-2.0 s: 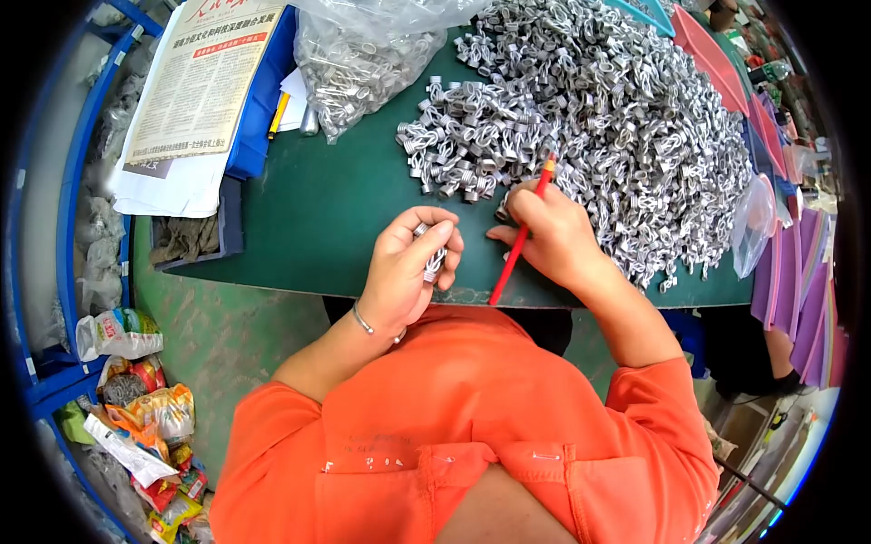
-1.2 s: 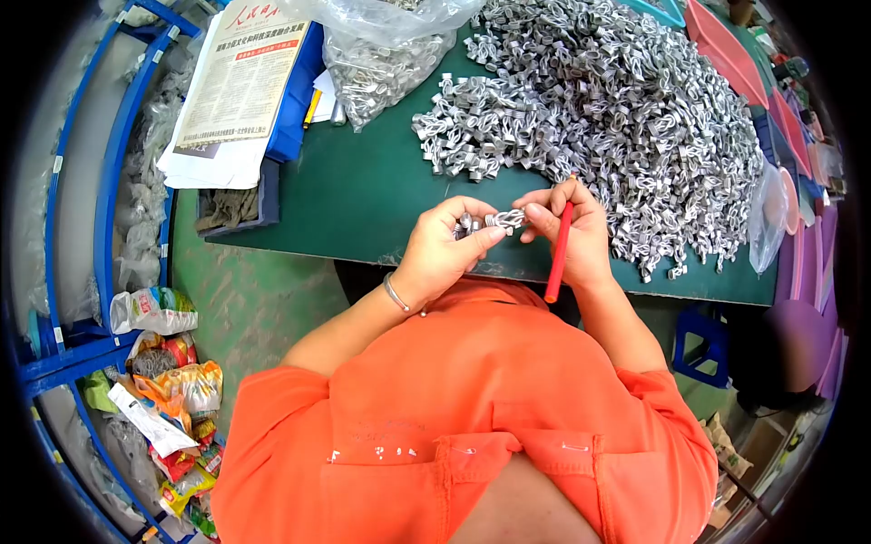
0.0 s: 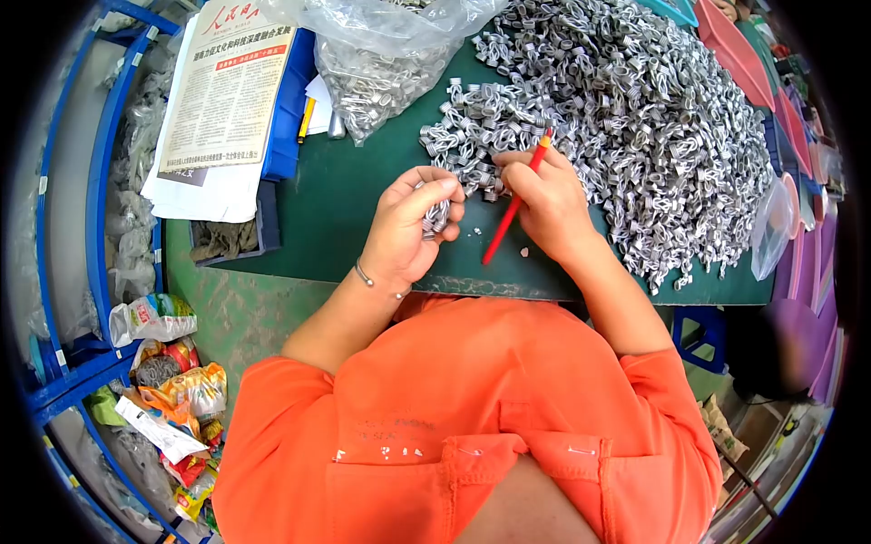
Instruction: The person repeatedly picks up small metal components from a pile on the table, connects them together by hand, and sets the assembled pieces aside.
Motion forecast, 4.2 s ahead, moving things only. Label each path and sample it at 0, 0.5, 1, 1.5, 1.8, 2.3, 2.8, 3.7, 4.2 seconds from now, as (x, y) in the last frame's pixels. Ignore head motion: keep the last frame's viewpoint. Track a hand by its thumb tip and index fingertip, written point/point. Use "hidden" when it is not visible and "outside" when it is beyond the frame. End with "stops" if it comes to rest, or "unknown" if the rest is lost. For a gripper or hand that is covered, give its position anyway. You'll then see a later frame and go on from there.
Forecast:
red pen-shaped tool: (516, 203) (561, 243) (567, 248) (561, 255) (573, 235) (522, 231) (593, 239) (586, 267) (590, 268)
bunch of silver metal components: (434, 216) (470, 220) (474, 229) (473, 228) (454, 234) (442, 214) (438, 208) (448, 214) (442, 200)
silver metal component: hidden (522, 204) (520, 224) (521, 221) (481, 206) hidden hidden hidden hidden
left hand: (445, 176)/(450, 179) (503, 227)/(502, 214) (509, 236)/(507, 211) (503, 219)/(510, 206) (464, 196)/(479, 192) (465, 190)/(464, 187) (470, 200)/(463, 192) (484, 212)/(474, 201) (482, 198)/(469, 187)
right hand: (522, 181)/(523, 182) (541, 202)/(565, 211) (541, 219)/(562, 215) (534, 231)/(577, 224) (556, 194)/(578, 203) (515, 222)/(522, 211) (574, 211)/(559, 178) (538, 228)/(537, 225) (541, 230)/(540, 228)

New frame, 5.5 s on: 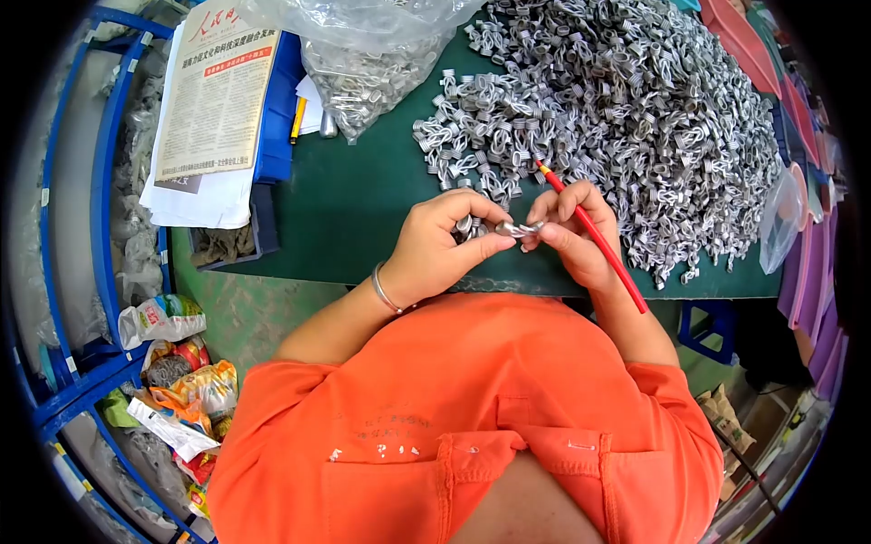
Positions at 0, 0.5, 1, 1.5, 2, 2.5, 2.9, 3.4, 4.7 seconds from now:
red pen-shaped tool: (593, 235) (603, 252) (540, 226) (538, 237) (599, 246) (581, 251) (583, 262) (567, 244) (572, 250)
bunch of silver metal components: (470, 228) (472, 221) (396, 260) (405, 278) hidden hidden hidden hidden hidden
silver metal component: (520, 230) (528, 219) (412, 241) hidden hidden hidden hidden hidden hidden
silver metal component: hidden hidden hidden hidden (514, 231) (516, 246) (516, 234) hidden (456, 219)
left hand: (503, 240)/(500, 219) (508, 222)/(513, 212) (392, 230)/(426, 216) (402, 250)/(417, 252) (410, 297)/(413, 273) (493, 259)/(495, 236) (494, 235)/(500, 225) (441, 198)/(458, 206) (481, 230)/(481, 204)
right hand: (544, 228)/(563, 213) (539, 235)/(579, 218) (506, 202)/(518, 192) (513, 208)/(512, 204) (546, 222)/(558, 210) (529, 248)/(550, 226) (522, 250)/(562, 224) (521, 219)/(540, 212) (519, 235)/(557, 219)

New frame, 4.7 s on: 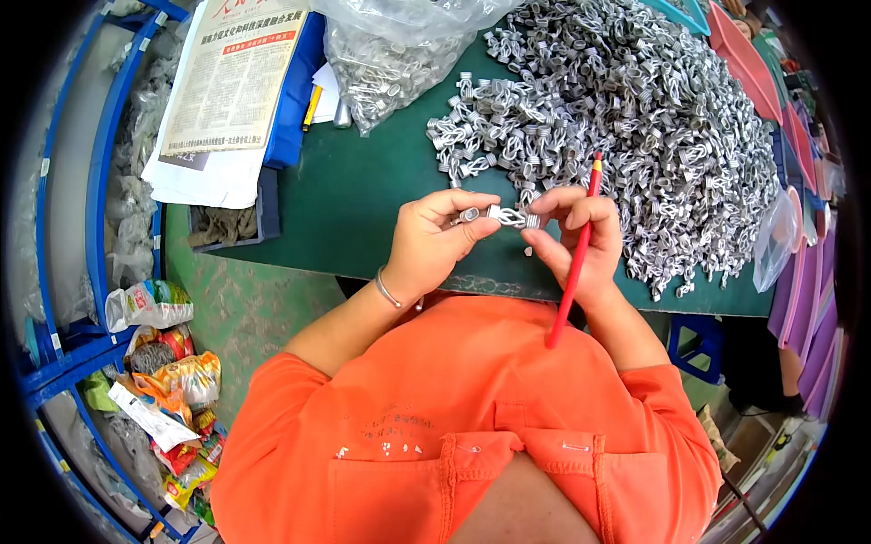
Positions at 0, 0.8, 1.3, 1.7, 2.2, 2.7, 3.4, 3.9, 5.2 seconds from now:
red pen-shaped tool: (580, 252) (540, 245) (584, 253) (570, 256) (581, 239) (573, 250) (564, 258) (520, 232) (502, 222)
silver metal component: (513, 218) (475, 210) hidden hidden hidden hidden hidden hidden hidden
silver metal component: hidden hidden (519, 212) (523, 212) (487, 206) hidden hidden hidden hidden
silver metal component: hidden hidden hidden hidden hidden (521, 204) (479, 219) hidden hidden
left hand: (491, 227)/(492, 203) (476, 200)/(477, 197) (501, 218)/(503, 203) (503, 225)/(506, 200) (464, 200)/(480, 196) (489, 207)/(490, 195) (468, 185)/(488, 177) (460, 213)/(458, 195) (405, 284)/(421, 280)
right hand: (528, 235)/(567, 220) (524, 222)/(545, 218) (543, 219)/(563, 216) (539, 227)/(573, 222) (570, 192)/(582, 204) (545, 211)/(567, 219) (525, 225)/(554, 222) (508, 221)/(522, 212) (490, 200)/(506, 193)

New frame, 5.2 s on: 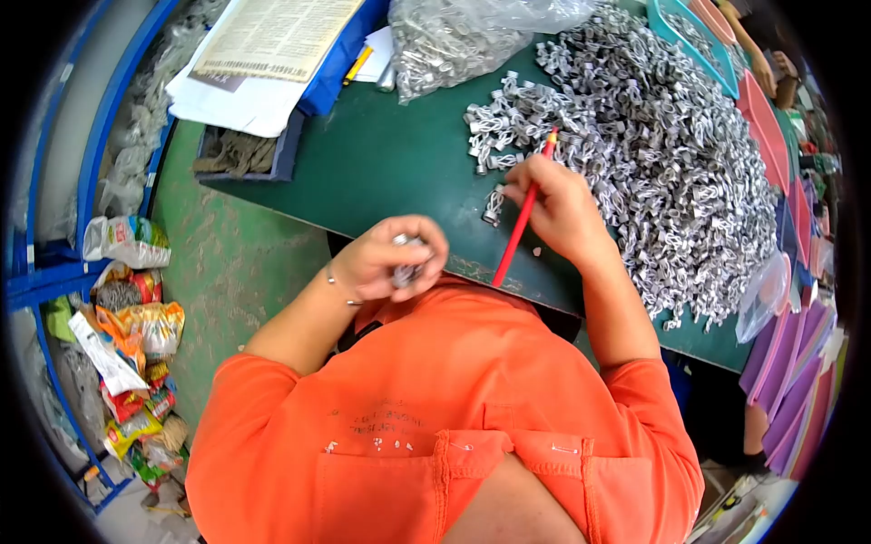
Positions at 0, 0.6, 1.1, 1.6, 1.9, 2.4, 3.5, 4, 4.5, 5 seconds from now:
red pen-shaped tool: (524, 214) (545, 221) (556, 243) (557, 242) (576, 247) (563, 216) (568, 222) (590, 213) (560, 210) (580, 220)
silver metal component: (495, 204) (501, 194) (498, 224) (509, 209) (470, 210) hidden (472, 193) hidden hidden hidden
silver metal component: hidden hidden hidden hidden hidden (483, 166) (521, 191) hidden hidden hidden
silver metal component: hidden hidden hidden hidden hidden hidden (515, 164) (515, 164) (524, 181) (543, 184)
left hand: (420, 250)/(437, 249) (442, 223)/(467, 228) (482, 246)/(483, 227) (485, 223)/(487, 203) (473, 179)/(491, 188) (481, 178)/(470, 161) (499, 199)/(503, 174) (509, 183)/(500, 159) (500, 171)/(501, 175) (489, 168)/(501, 166)
right hand: (516, 191)/(534, 186) (520, 195)/(547, 191) (521, 216)/(546, 206) (524, 220)/(561, 208) (536, 233)/(571, 216) (548, 176)/(567, 184) (537, 205)/(574, 196) (586, 168)/(605, 179) (549, 172)/(562, 174) (549, 192)/(575, 184)

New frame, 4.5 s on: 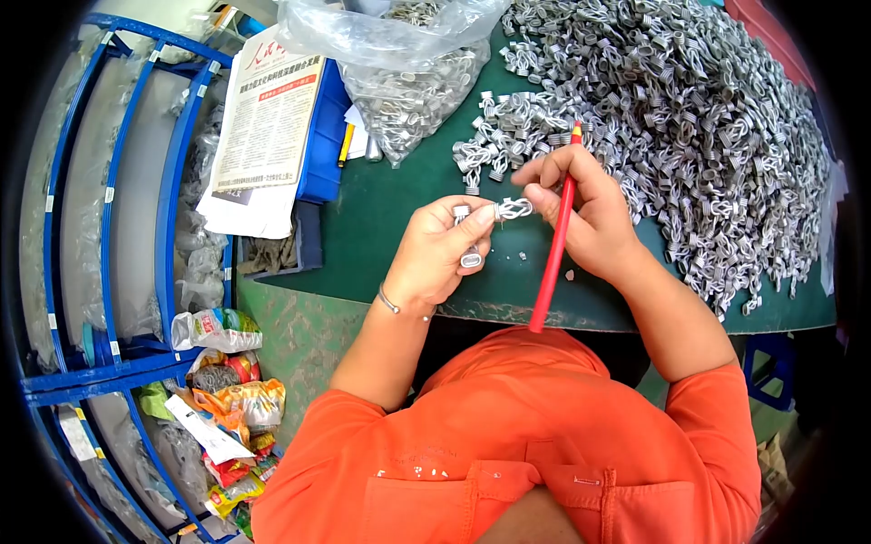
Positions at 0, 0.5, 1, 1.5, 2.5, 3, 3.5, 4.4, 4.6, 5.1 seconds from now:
red pen-shaped tool: (559, 228) (580, 234) (552, 234) (588, 230) (570, 245) (595, 241) (597, 236) (557, 218) (557, 216) (569, 210)
silver metal component: (472, 178) (472, 178) (472, 178) (471, 178) (525, 211) hidden hidden hidden hidden hidden
silver metal component: hidden hidden hidden hidden hidden hidden hidden (507, 173) (513, 178) (526, 175)
left hand: (486, 208)/(493, 210) (466, 211)/(479, 204) (491, 213)/(502, 206) (469, 164)/(455, 160) (496, 206)/(510, 194) (435, 322)/(452, 322) (492, 275)/(513, 277) (492, 183)/(481, 177) (488, 187)/(479, 183) (500, 182)/(498, 163)
right hand: (534, 190)/(549, 186) (534, 214)/(562, 194) (523, 225)/(556, 205) (552, 186)/(583, 182) (528, 230)/(573, 209) (563, 180)/(589, 175) (566, 169)/(583, 166) (535, 188)/(550, 180) (534, 191)/(554, 184) (543, 184)/(562, 177)

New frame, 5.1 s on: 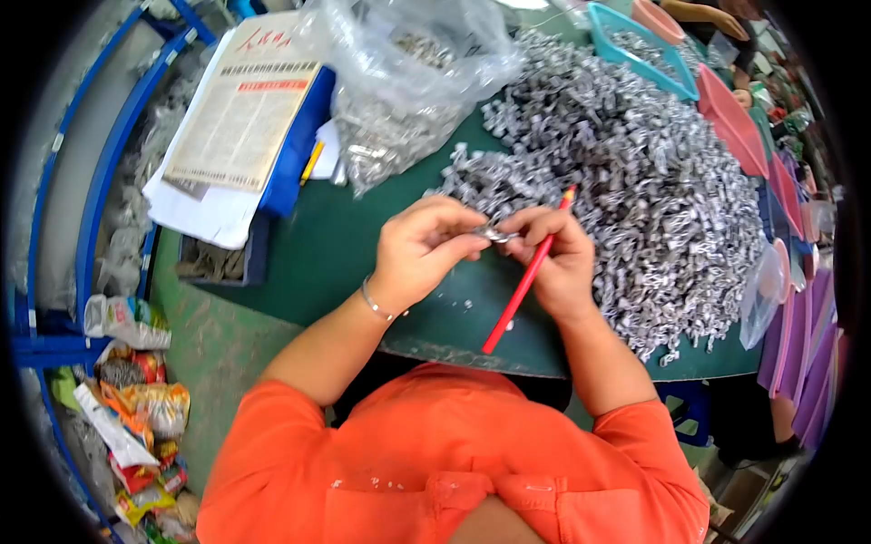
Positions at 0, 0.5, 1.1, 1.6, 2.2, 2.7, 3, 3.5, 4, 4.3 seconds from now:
red pen-shaped tool: (529, 272) (534, 269) (530, 270) (543, 276) (532, 274) (539, 274) (545, 281) (519, 278) (538, 274) (536, 265)
silver metal component: (497, 235) (505, 232) (501, 228) (476, 231) (444, 234) (441, 224) hidden hidden hidden hidden
silver metal component: hidden hidden hidden (442, 200) (488, 238) (503, 232) hidden hidden hidden hidden
silver metal component: hidden hidden hidden hidden hidden hidden (452, 241) (484, 227) (495, 232) (500, 233)
left hand: (472, 237)/(474, 219) (483, 242)/(487, 222) (478, 235)/(486, 217) (440, 204)/(434, 186) (489, 254)/(480, 226) (482, 225)/(493, 218) (431, 173)/(437, 179) (470, 226)/(460, 215) (482, 247)/(476, 225) (482, 242)/(478, 220)
right hand: (510, 245)/(529, 242) (515, 246)/(553, 237) (510, 241)/(540, 238) (528, 233)/(550, 236) (518, 241)/(529, 238) (510, 251)/(554, 246) (527, 241)/(555, 241) (501, 241)/(517, 238) (514, 246)/(538, 243) (510, 249)/(545, 244)

